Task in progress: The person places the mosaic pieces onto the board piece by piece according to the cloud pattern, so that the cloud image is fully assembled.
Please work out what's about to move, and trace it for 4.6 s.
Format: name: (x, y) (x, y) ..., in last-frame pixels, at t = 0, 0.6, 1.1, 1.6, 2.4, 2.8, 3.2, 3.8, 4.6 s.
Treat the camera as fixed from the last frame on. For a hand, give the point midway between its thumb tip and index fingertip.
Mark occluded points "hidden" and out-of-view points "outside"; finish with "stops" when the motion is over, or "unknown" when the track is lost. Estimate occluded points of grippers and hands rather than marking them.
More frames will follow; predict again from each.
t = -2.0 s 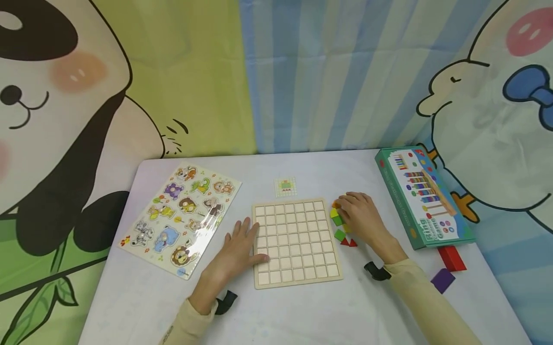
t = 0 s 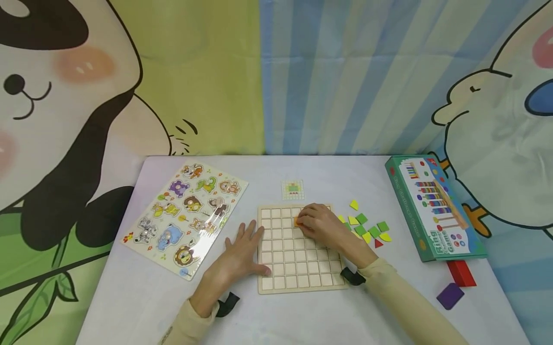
yellow mosaic tile: (353, 220) (353, 220) (353, 220) (353, 220) (354, 223) (357, 222) (345, 219) (311, 223) (305, 222)
right hand: (296, 226) (296, 227) (317, 222) (352, 218) (349, 224) (348, 223) (342, 222) (308, 225) (303, 227)

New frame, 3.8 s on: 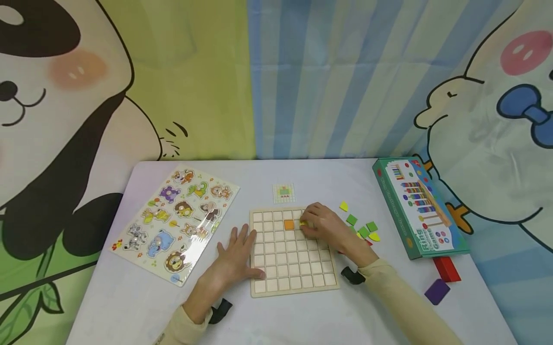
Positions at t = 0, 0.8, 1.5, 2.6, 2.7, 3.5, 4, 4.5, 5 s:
yellow mosaic tile: (344, 207) (344, 207) (344, 207) (343, 207) (343, 206) (345, 207) (345, 206) (324, 220) (310, 235)
right hand: (299, 226) (295, 229) (296, 230) (339, 208) (338, 208) (340, 210) (341, 210) (322, 223) (309, 238)

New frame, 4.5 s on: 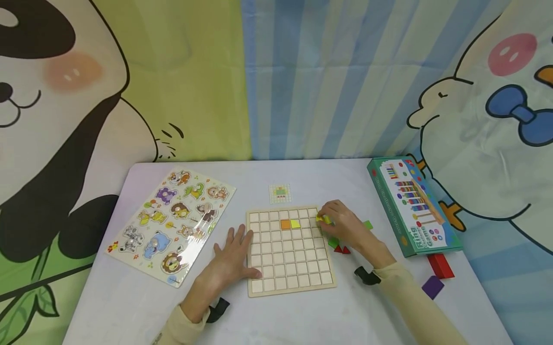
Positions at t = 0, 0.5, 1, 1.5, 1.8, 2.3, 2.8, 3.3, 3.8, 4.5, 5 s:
yellow mosaic tile: (320, 219) (307, 234) stops
yellow mosaic tile: (341, 235) (341, 235) (341, 235) (341, 235) (341, 235) (341, 235) (341, 235) (340, 236) (340, 236) (330, 235) (312, 245)
right hand: (318, 222) (305, 237) (303, 238) (303, 238) (304, 240) (317, 231) (346, 221) (340, 239) (337, 240) (325, 239) (308, 250)

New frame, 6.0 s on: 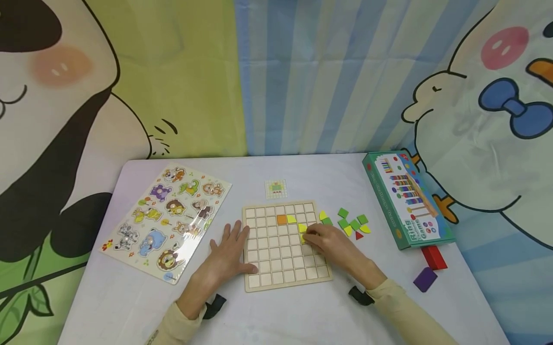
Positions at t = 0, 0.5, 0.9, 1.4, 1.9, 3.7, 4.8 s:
green square tile: (343, 213) (343, 213) (343, 213) (341, 213) (343, 213) (293, 227) (292, 228)
right hand: (303, 243) (303, 245) (311, 238) (336, 215) (340, 215) (291, 234) (291, 234)

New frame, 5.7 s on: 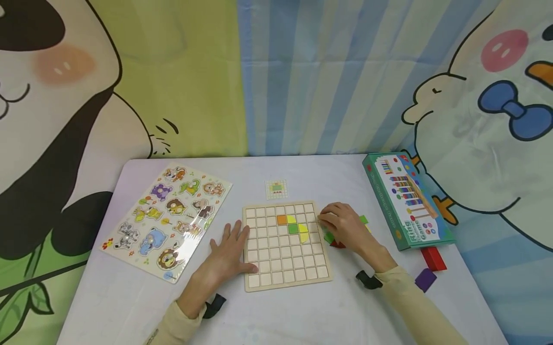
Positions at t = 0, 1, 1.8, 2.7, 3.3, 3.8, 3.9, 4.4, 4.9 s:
green square tile: hidden (327, 225) (312, 229) (294, 238) stops
right hand: (318, 223) (326, 229) (311, 233) (293, 245) (297, 246) (320, 233) (323, 231) (336, 230) (343, 227)

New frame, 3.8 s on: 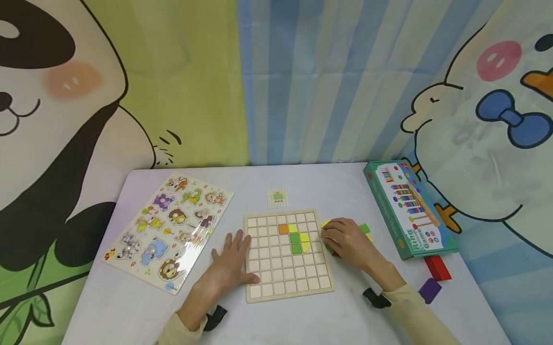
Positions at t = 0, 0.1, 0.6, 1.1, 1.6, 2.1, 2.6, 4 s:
green square tile: (345, 234) (345, 234) (345, 235) (346, 234) (336, 228) (301, 231) (285, 237) (285, 238)
right hand: (321, 241) (325, 239) (338, 238) (345, 235) (336, 231) (301, 234) (286, 242) (306, 236)

